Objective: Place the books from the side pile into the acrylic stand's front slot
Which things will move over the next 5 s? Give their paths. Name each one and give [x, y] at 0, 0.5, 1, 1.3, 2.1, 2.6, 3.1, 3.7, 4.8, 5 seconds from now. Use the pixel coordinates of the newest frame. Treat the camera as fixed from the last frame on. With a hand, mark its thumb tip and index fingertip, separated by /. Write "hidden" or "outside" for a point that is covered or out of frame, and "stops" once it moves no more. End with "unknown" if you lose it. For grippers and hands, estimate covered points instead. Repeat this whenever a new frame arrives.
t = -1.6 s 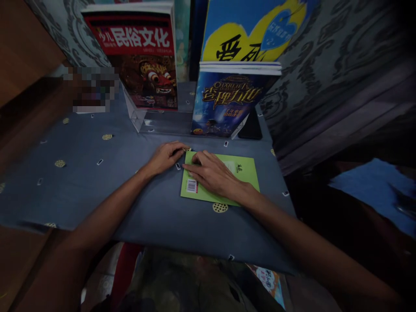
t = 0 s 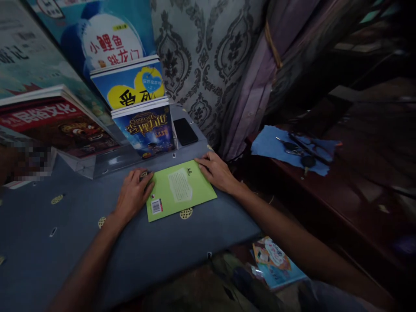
green paperback with a boy playing guitar on the cover: [180, 189] [179, 188] [179, 188] [179, 189] [179, 185] [176, 181] [181, 186] [182, 189] stops
left hand: [153, 182]/[155, 175] [192, 180]/[194, 169] [207, 207]/[213, 193] [202, 203]/[203, 185] [181, 202]/[197, 188] [178, 174]/[181, 168] [163, 175]/[161, 170] [149, 176]/[155, 171] [154, 179]/[158, 174] [156, 178]/[159, 172]
right hand: [199, 165]/[193, 161] [201, 163]/[193, 161] [201, 164]/[193, 159] [200, 165]/[194, 160] [199, 163]/[193, 163] [213, 150]/[198, 156] [191, 167]/[187, 165] [188, 166]/[185, 164] [182, 160]/[176, 154] [186, 154]/[180, 151]

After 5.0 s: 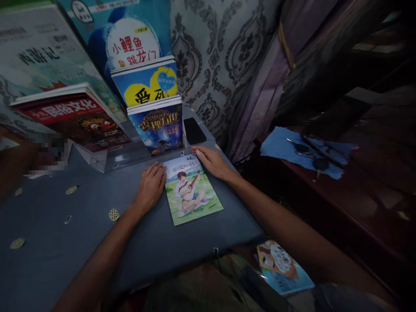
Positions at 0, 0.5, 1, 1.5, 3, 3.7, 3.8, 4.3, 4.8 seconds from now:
green paperback with a boy playing guitar on the cover: [191, 188] [190, 188] [190, 187] [188, 187] [186, 175] stops
left hand: [165, 174]/[167, 169] [190, 171]/[193, 163] [214, 203]/[219, 194] [210, 215]/[226, 207] [178, 214]/[192, 203] [167, 215]/[176, 210] [168, 215]/[178, 208] [167, 175]/[167, 164] [165, 168]/[160, 158]
right hand: [195, 151]/[189, 149] [197, 146]/[189, 147] [197, 148]/[189, 148] [196, 150]/[189, 149] [195, 156]/[188, 153] [167, 194]/[159, 183] [174, 187]/[167, 177] [183, 161]/[182, 151] [183, 160]/[182, 151]

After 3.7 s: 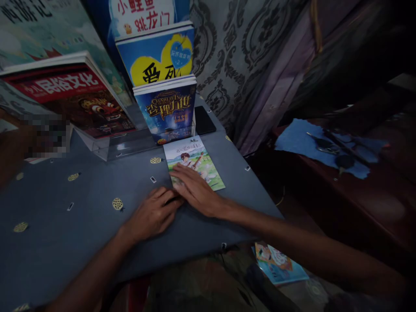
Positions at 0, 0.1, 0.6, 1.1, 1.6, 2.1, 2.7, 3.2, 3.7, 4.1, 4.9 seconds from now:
green paperback with a boy playing guitar on the cover: [193, 165] [193, 165] [193, 169] [193, 167] [187, 169] [169, 182] [165, 179] [165, 178] [165, 178] [169, 185] [170, 180]
left hand: [174, 208]/[183, 203] [175, 208]/[186, 201] [174, 166]/[173, 155] [172, 159]/[166, 148] [168, 159]/[168, 155] [157, 158]/[162, 157] [189, 182]/[184, 166] [187, 179]/[187, 176] [190, 181]/[188, 175] [163, 169]/[161, 166] [181, 220]/[185, 192]
right hand: [175, 186]/[165, 175] [182, 180]/[174, 168] [191, 152]/[190, 141] [191, 151]/[189, 142] [192, 151]/[190, 139] [188, 154]/[188, 151] [188, 160]/[184, 158] [191, 151]/[187, 156] [188, 161]/[186, 158] [188, 157]/[188, 150] [187, 169]/[183, 168]

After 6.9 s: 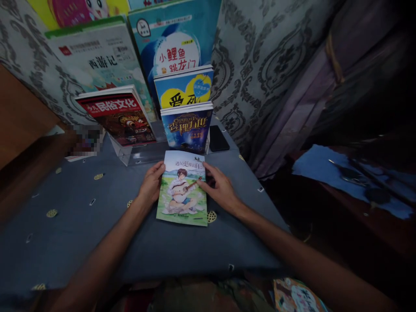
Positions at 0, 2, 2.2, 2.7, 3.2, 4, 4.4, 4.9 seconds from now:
green paperback with a boy playing guitar on the cover: [183, 188] [180, 171] [183, 171] [131, 165] [133, 169] [115, 163] [103, 160] [101, 125]
left hand: [170, 164]/[168, 163] [141, 167]/[163, 175] [138, 165]/[158, 176] [93, 152]/[119, 154] [97, 161]/[118, 160] unknown

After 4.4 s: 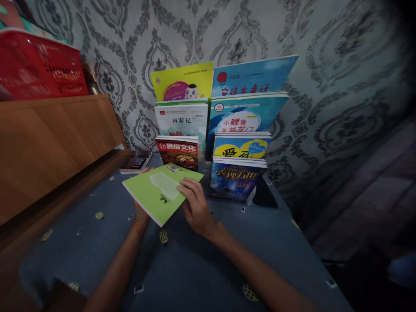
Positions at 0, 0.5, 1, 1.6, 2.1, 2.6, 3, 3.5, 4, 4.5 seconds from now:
green paperback with a boy playing guitar on the cover: [163, 189] [168, 161] [180, 152] [179, 149] [181, 152] [179, 153] stops
right hand: [183, 198]/[173, 187] [192, 167]/[186, 160] [195, 157]/[192, 155] [192, 161]/[201, 143] [189, 165]/[200, 151] [187, 169]/[197, 154] [188, 169]/[195, 159] [189, 168]/[194, 161] [188, 168]/[197, 155] [188, 168]/[196, 153]

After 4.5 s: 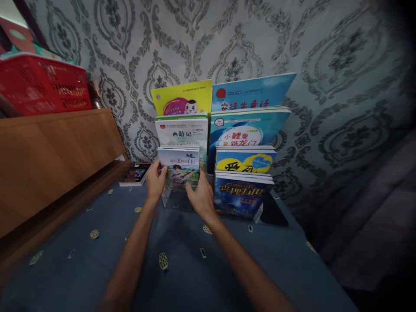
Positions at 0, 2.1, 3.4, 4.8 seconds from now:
dark book with a colourful cover: [135, 174] [135, 174] hidden [130, 184]
right hand: [189, 183]/[197, 166] [190, 174]/[196, 153] [160, 242]/[151, 233] [159, 245]/[152, 240]

